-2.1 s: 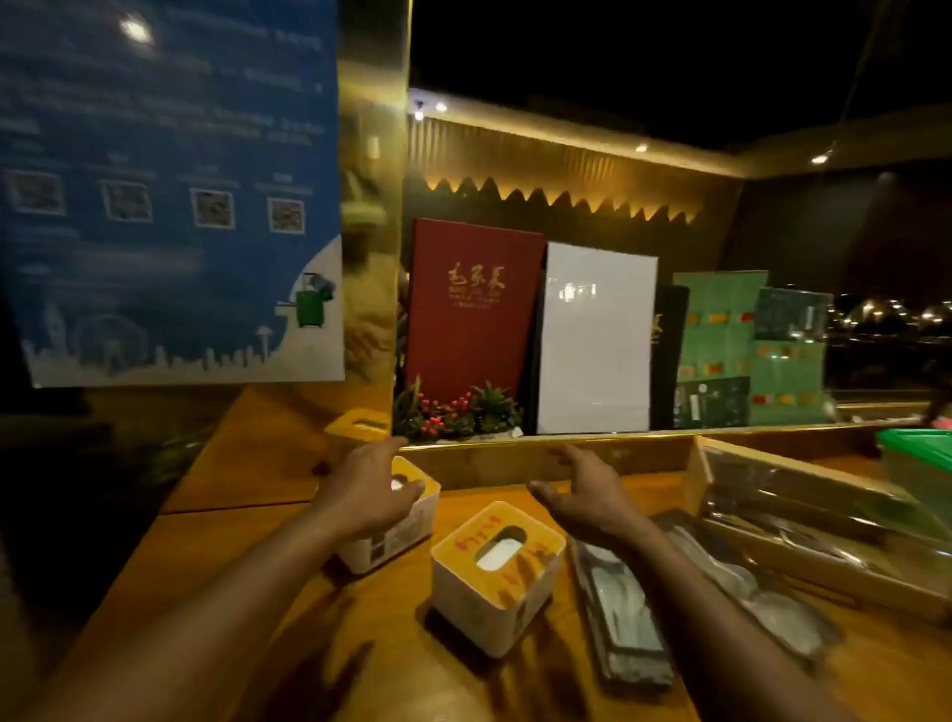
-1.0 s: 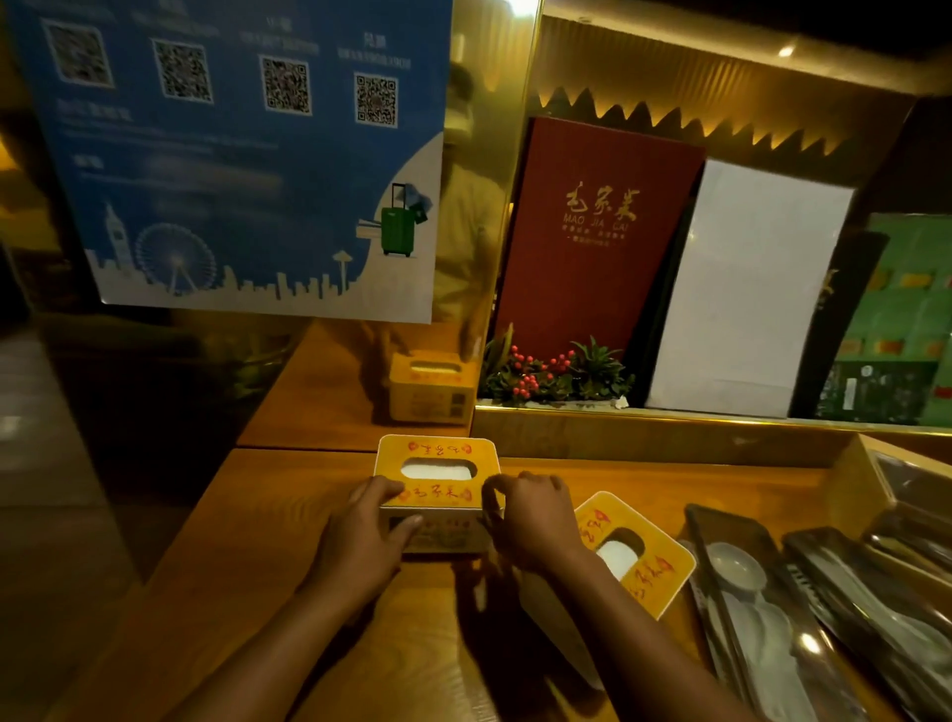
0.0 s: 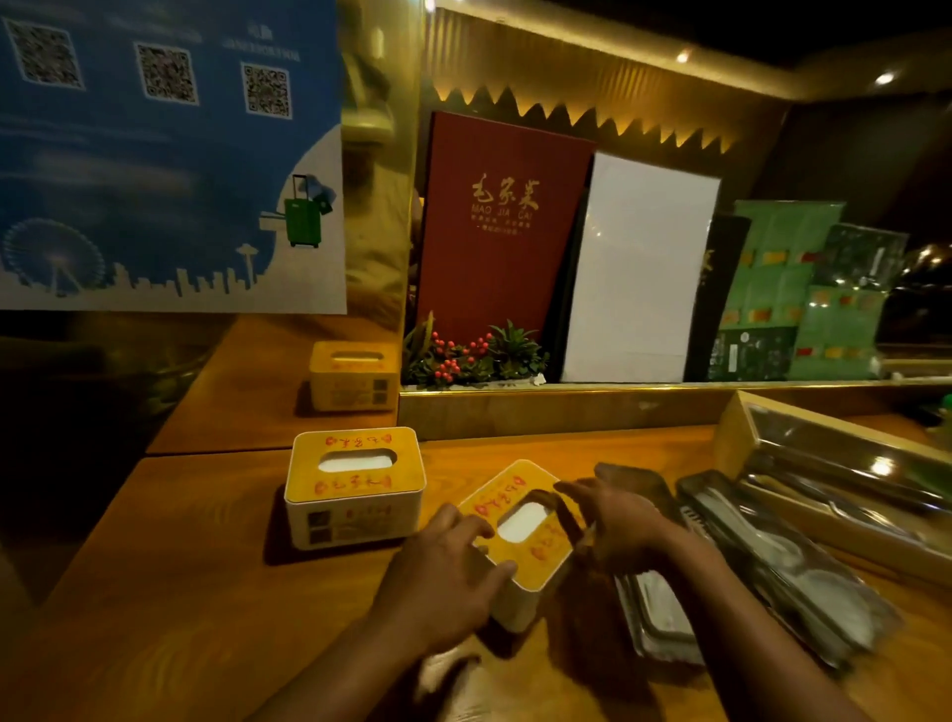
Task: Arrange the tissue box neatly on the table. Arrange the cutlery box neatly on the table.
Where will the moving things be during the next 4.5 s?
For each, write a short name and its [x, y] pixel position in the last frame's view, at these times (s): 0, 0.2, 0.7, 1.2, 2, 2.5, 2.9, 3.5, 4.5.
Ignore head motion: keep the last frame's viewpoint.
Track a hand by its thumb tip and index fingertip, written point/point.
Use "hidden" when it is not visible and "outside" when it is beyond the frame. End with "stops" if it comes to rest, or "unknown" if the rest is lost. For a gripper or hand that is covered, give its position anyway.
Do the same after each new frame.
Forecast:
white tissue box with yellow lid: [518, 540] [523, 527] [500, 522] [472, 520] stops
smoky plastic cutlery box with spoons and a small dish: [654, 581] [654, 581] [654, 581] [652, 571] [630, 545] [637, 542] [644, 536] stops
smoky plastic cutlery box with spoons and a wide dish: [784, 566] [784, 566] [784, 566] [784, 566] [784, 566] [754, 563] [752, 564] [714, 561] [702, 553]
tan clear-lidded box of metal tongs: [840, 479] [840, 479] [840, 479] [840, 479] [840, 479] [840, 479] [840, 479] [840, 479] [855, 496]
left hand: [517, 560]/[498, 522] [551, 584]/[510, 521] [497, 556]/[480, 488] [664, 574]/[637, 531] [661, 581]/[627, 531] [657, 573]/[632, 537] [869, 607]/[804, 555] [801, 615]/[752, 572] [884, 518]/[834, 481]
right hand: [568, 557]/[558, 475] [554, 563]/[573, 520] [567, 556]/[565, 513] [724, 652]/[684, 543] [689, 610]/[669, 538] [823, 596]/[791, 520] [868, 652]/[817, 539] [844, 650]/[795, 554] outside

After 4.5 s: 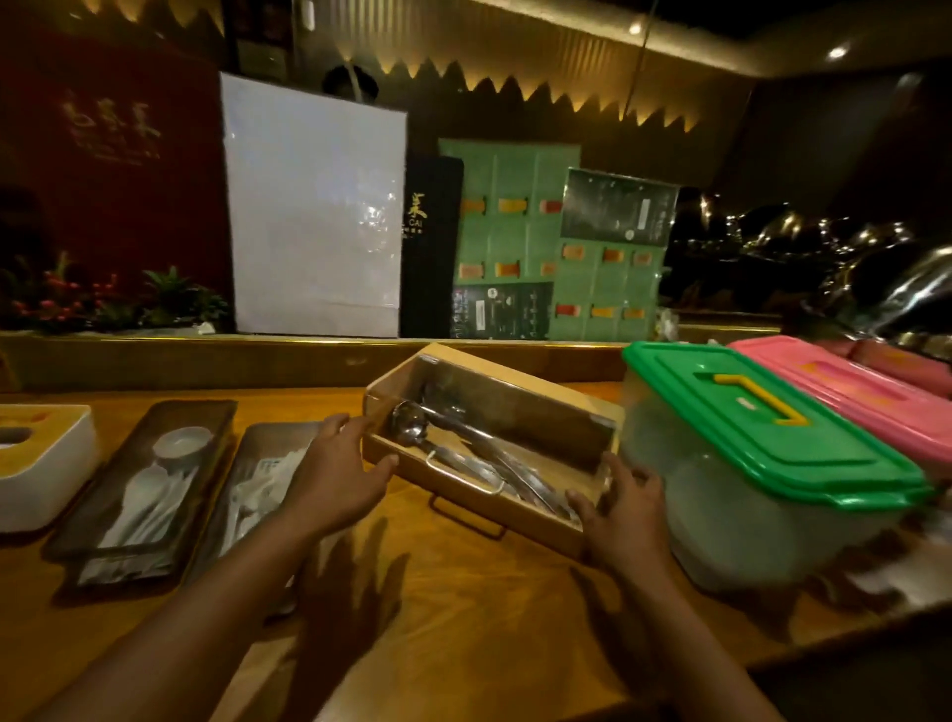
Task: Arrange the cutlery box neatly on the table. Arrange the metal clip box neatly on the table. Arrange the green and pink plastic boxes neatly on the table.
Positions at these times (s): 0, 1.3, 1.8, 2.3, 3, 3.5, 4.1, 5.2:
tan clear-lidded box of metal tongs: [491, 447] [473, 419] [462, 420] stops
plastic storage box with green lid: [759, 454] [759, 454] [759, 454] [746, 456] [716, 427] [706, 421] [701, 412] [701, 412]
plastic storage box with pink lid: [855, 405] [855, 405] [855, 405] [855, 405] [855, 405] [855, 405] outside [898, 396]
left hand: [395, 457]/[373, 420] [431, 415]/[388, 386] [539, 474]/[505, 427] [801, 520]/[733, 444] [819, 448]/[721, 401] [764, 446]/[691, 398] outside/[908, 404] [920, 426]/[821, 386]
right hand: [569, 490]/[605, 454] [583, 426]/[587, 390] [652, 491]/[640, 444] [873, 502]/[887, 450] [837, 456]/[807, 407] [868, 449]/[835, 395] outside [898, 421]/[904, 387]

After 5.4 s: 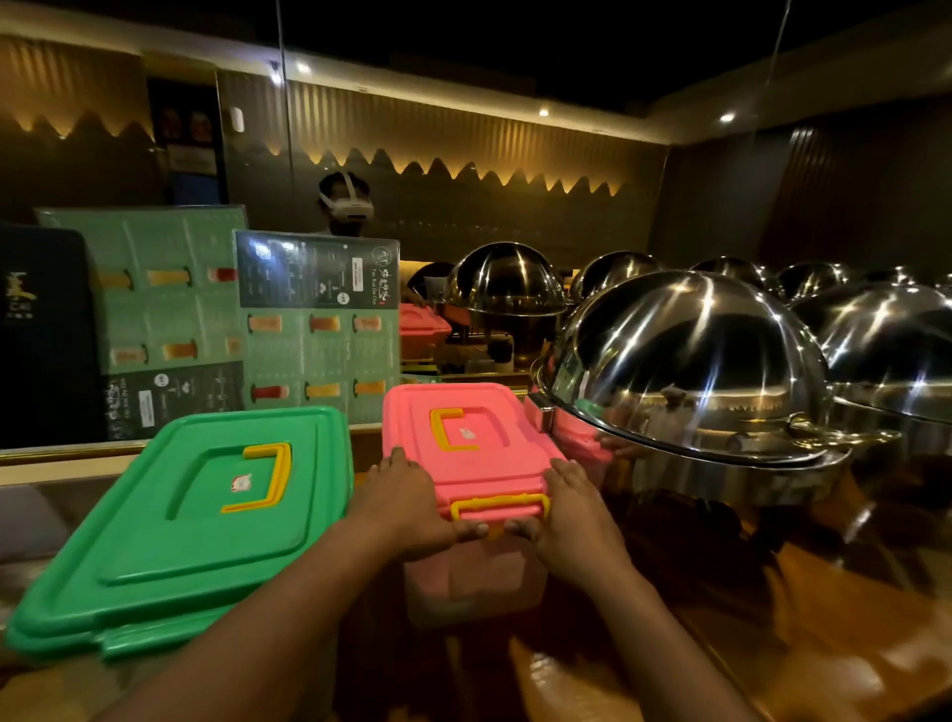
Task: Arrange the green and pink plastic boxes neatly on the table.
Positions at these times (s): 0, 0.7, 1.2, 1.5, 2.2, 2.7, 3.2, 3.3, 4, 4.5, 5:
tan clear-lidded box of metal tongs: [37, 543] [37, 543] [37, 543] [37, 543] [37, 543] [37, 543] [37, 543] [37, 543] [37, 543] [37, 543] outside
plastic storage box with green lid: [193, 543] [193, 543] [193, 543] [193, 543] [226, 561] [250, 531] [281, 500] [283, 493] [291, 488] [301, 482] [301, 482]
plastic storage box with pink lid: [470, 484] [467, 465] [465, 464] [464, 465] [472, 456] stops
left hand: [495, 524]/[437, 469] [485, 499]/[434, 438] [466, 508]/[418, 446] [409, 520]/[383, 451] [114, 696]/[130, 512] [148, 636]/[173, 473] [215, 569]/[214, 445] [215, 564]/[215, 443] [225, 552]/[218, 436] [21, 596]/[14, 470] outside
right hand: [505, 516]/[546, 461] [498, 493]/[536, 442] [500, 493]/[538, 442] [501, 489]/[543, 445] [211, 621]/[321, 521] [233, 591]/[342, 495] [278, 536]/[358, 461] [278, 532]/[359, 460] [276, 520]/[356, 454] [173, 526]/[220, 471] [37, 588]/[96, 530]

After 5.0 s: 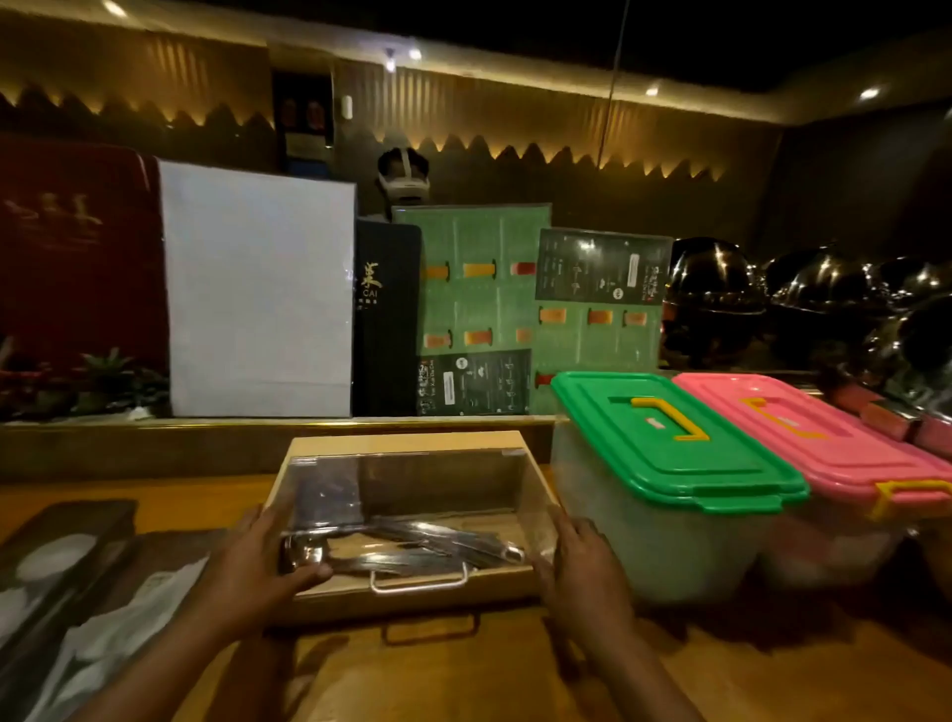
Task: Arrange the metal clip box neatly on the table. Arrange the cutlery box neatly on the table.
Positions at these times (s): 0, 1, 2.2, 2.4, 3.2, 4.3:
smoky plastic cutlery box with spoons and a wide dish: [119, 618] [119, 618] [119, 618] [119, 618] [152, 652] [302, 546]
tan clear-lidded box of metal tongs: [409, 529] [449, 497] [458, 492] [458, 493] [467, 490] [467, 490]
left hand: [336, 574]/[291, 488] [384, 525]/[356, 450] [390, 518]/[358, 447] [387, 520]/[356, 439] [79, 674]/[96, 580] [253, 565]/[248, 512]
right hand: [530, 547]/[549, 501] [585, 524]/[575, 489] [585, 524]/[590, 504] [583, 536]/[584, 495] outside/[38, 702] [261, 603]/[293, 547]

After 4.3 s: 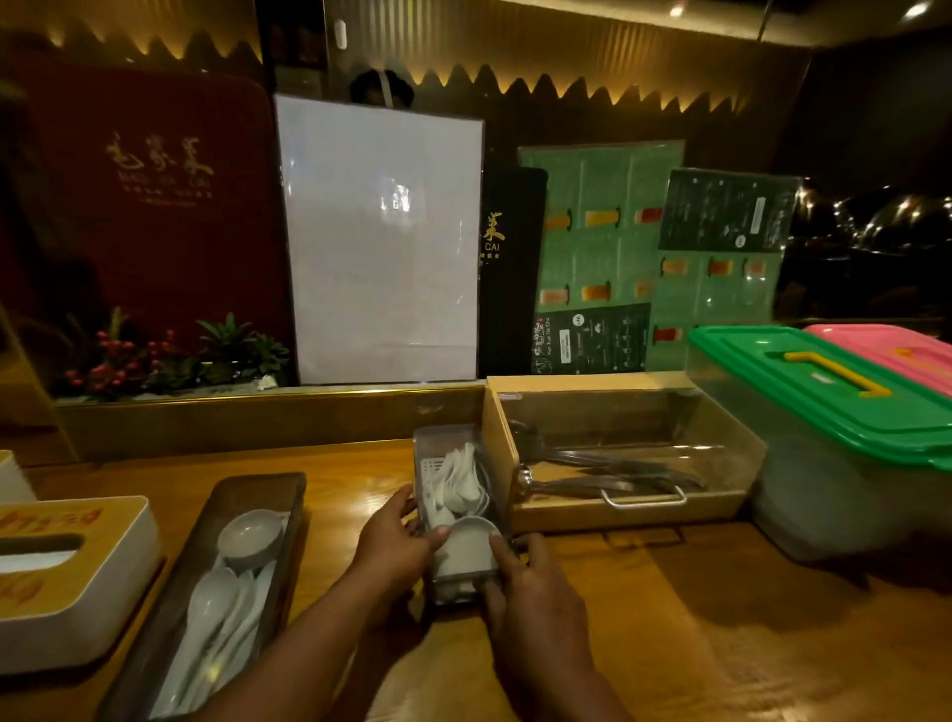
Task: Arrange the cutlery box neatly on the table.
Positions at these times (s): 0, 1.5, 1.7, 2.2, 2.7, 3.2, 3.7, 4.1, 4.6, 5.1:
smoky plastic cutlery box with spoons and a small dish: [220, 595] [220, 595] [220, 595] [245, 584] [306, 554] [373, 504] [383, 498] [384, 496] [382, 500] [391, 497]
smoky plastic cutlery box with spoons and a wide dish: [458, 511] [463, 488] stops
left hand: [445, 534]/[421, 481] [448, 496]/[423, 459] [436, 503]/[408, 467] [253, 553]/[237, 510] [291, 575]/[254, 507] [358, 517]/[344, 463] [371, 500]/[354, 450] [373, 496]/[356, 445] [368, 500]/[351, 451] [275, 508]/[274, 464]
right hand: [483, 573]/[497, 516] [488, 541]/[495, 491] [486, 544]/[497, 489] outside/[234, 595] [292, 656]/[326, 576] [360, 569]/[392, 503] [371, 547]/[405, 488] [374, 545]/[406, 485] [377, 550]/[406, 491] [237, 576]/[273, 528]

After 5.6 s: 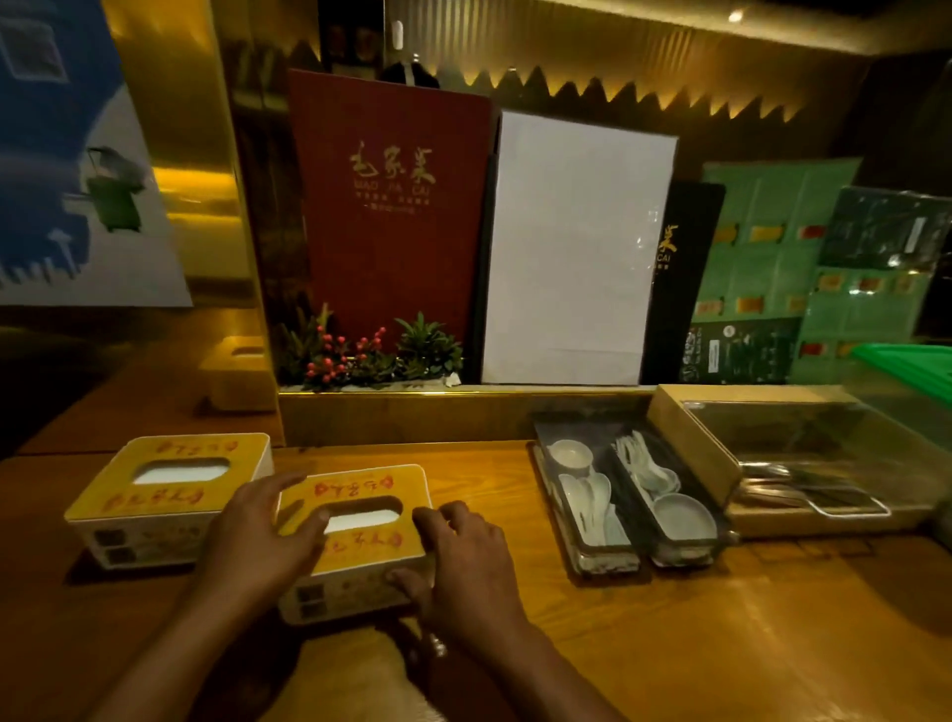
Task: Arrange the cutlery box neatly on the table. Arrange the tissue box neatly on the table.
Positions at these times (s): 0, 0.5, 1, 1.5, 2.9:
white tissue box with yellow lid: [168, 499] [168, 499] [168, 499] [168, 499] [337, 465]
white tissue box with yellow lid: [355, 540] [467, 462] [488, 443] [489, 441] [451, 435]
left hand: [326, 516]/[306, 471] [443, 461]/[415, 440] [462, 439]/[443, 419] [461, 436]/[439, 415] [293, 459]/[275, 427]
right hand: [391, 569]/[416, 506] [496, 476]/[514, 449] [515, 458]/[535, 431] [515, 462]/[534, 437] [355, 474]/[379, 460]

